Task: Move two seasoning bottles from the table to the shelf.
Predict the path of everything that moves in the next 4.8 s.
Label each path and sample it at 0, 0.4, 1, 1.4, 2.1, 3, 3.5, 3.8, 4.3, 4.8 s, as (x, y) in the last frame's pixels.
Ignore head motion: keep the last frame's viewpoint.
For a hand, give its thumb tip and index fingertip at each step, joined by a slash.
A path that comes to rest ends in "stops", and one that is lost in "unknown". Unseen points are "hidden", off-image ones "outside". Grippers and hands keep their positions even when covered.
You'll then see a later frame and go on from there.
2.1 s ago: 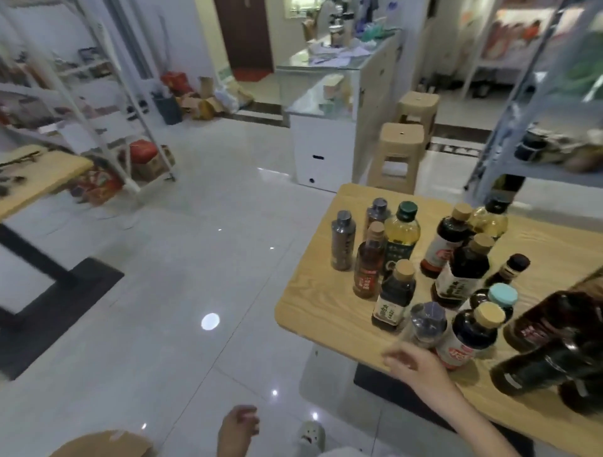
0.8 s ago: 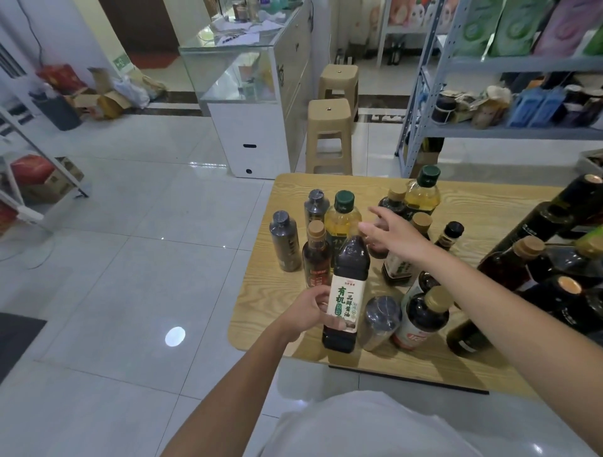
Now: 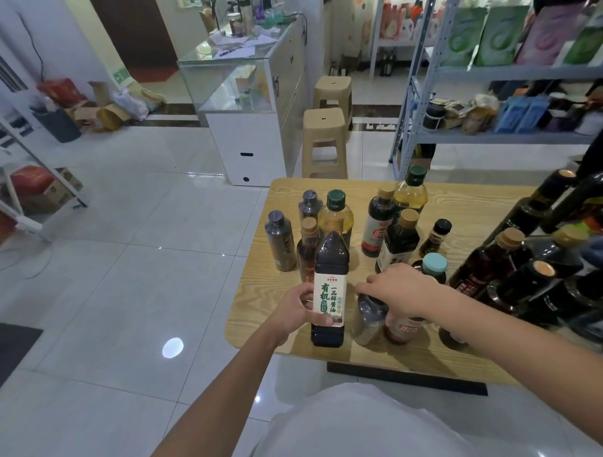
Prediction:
square soy sauce bottle with cream label: (330, 286) (316, 289) (303, 288) (296, 289) (282, 252) (214, 252) outside hidden hidden hidden
black bottle with gold lettering: (369, 316) (353, 305) (341, 303) (347, 304) (341, 247) (267, 243) (123, 410) hidden hidden hidden
left hand: (332, 325)/(325, 292) (317, 329)/(311, 298) (304, 328)/(298, 298) (299, 327)/(292, 297) (283, 285)/(288, 266) (221, 289)/(223, 264) outside unknown
right hand: (383, 319)/(354, 284) (341, 296)/(348, 263) (325, 327)/(341, 295) (329, 321)/(347, 287) (330, 257)/(327, 239) (269, 285)/(259, 225) outside/(105, 406) unknown

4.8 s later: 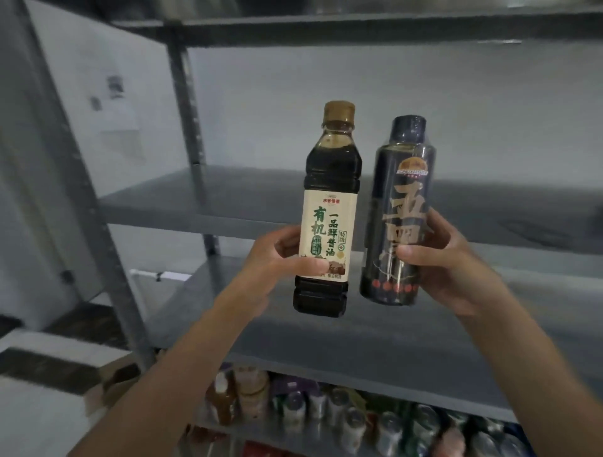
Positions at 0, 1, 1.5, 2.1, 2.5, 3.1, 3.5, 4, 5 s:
square soy sauce bottle with cream label: (328, 215) (201, 136) (201, 144) stops
black bottle with gold lettering: (399, 214) (231, 146) stops
left hand: (328, 270)/(328, 237) (212, 171)/(199, 151) (205, 214)/(212, 209) outside unknown
right hand: (403, 260)/(385, 210) (224, 176)/(248, 144) (260, 215)/(283, 215) outside unknown

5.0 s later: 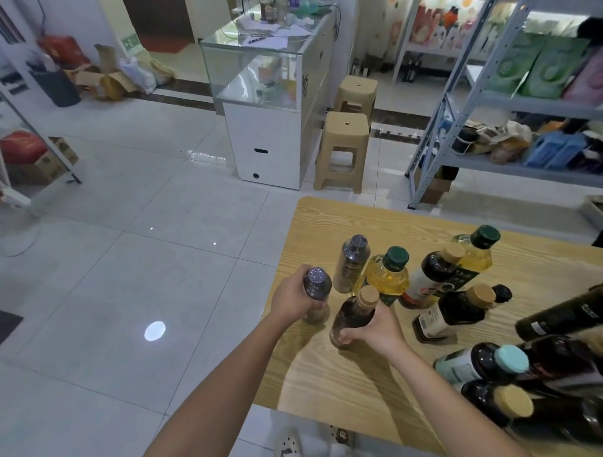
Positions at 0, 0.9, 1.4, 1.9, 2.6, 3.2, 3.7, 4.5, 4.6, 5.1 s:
black bottle with gold lettering: (316, 294) outside hidden hidden hidden hidden hidden hidden hidden hidden
amber sesame oil bottle with red label: (353, 318) outside hidden hidden hidden hidden hidden hidden hidden hidden
left hand: (329, 307)/(317, 273) outside unknown
right hand: (338, 334)/(356, 299) outside/(255, 441) unknown

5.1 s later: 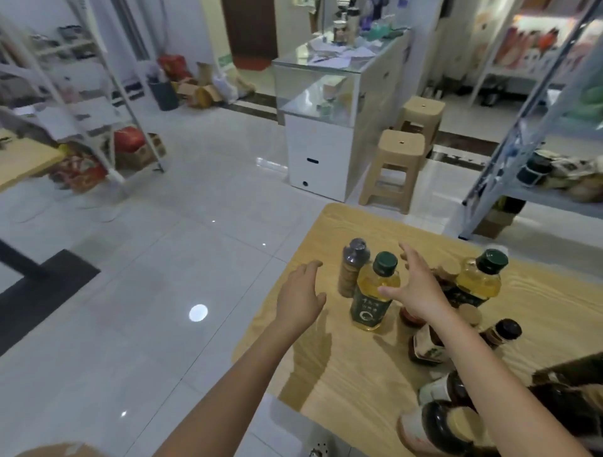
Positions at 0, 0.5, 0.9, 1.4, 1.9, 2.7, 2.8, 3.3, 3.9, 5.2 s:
black bottle with gold lettering: (352, 269) (355, 264) (336, 266) (266, 304) hidden hidden hidden hidden hidden hidden
yellow camellia oil bottle with green label: (375, 292) (373, 289) (372, 290) (336, 292) outside hidden hidden hidden hidden hidden
left hand: (324, 290)/(319, 258) (361, 274)/(359, 244) (347, 272)/(332, 248) (275, 292)/(254, 275) unknown
right hand: (375, 290)/(397, 243) (361, 303)/(389, 262) (361, 299)/(389, 259) (328, 301)/(337, 250) outside unknown

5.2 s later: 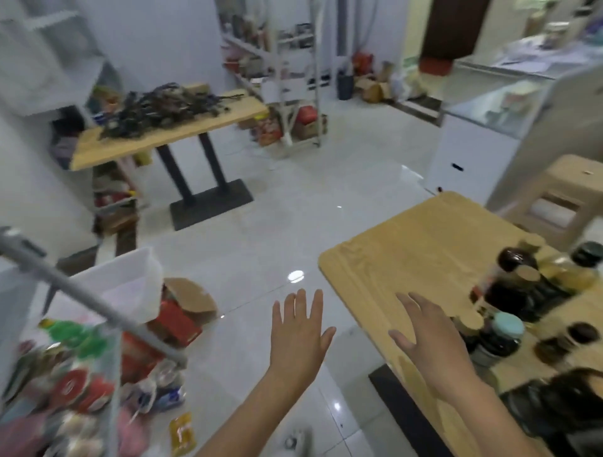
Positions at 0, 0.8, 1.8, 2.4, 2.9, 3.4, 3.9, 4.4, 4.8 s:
soy sauce bottle with red and white label: (465, 330) (452, 321) (359, 285) (123, 302) hidden hidden hidden hidden hidden
sauce bottle with mint cap and label: (495, 342) (489, 331) (425, 307) (214, 279) hidden hidden hidden hidden hidden
left hand: (331, 333)/(313, 301) (467, 342)/(472, 320) (359, 258)/(355, 259) (102, 256)/(103, 257) unknown
right hand: (390, 323)/(400, 286) (485, 336)/(505, 304) (409, 297)/(444, 287) (211, 278)/(216, 247) unknown

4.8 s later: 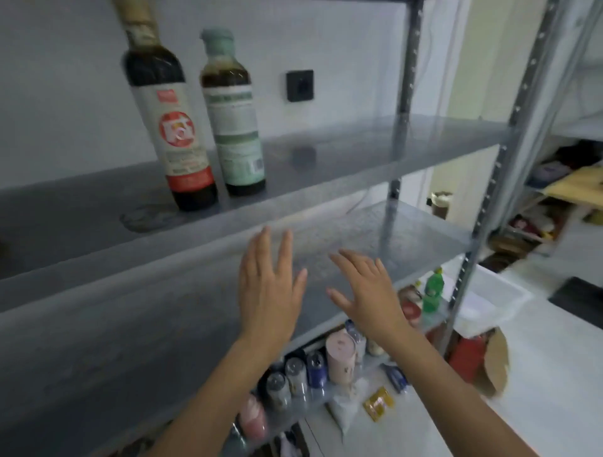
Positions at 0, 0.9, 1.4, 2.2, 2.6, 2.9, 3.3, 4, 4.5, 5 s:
left hand: (304, 269)/(283, 234) outside unknown
right hand: (324, 288)/(330, 258) outside unknown

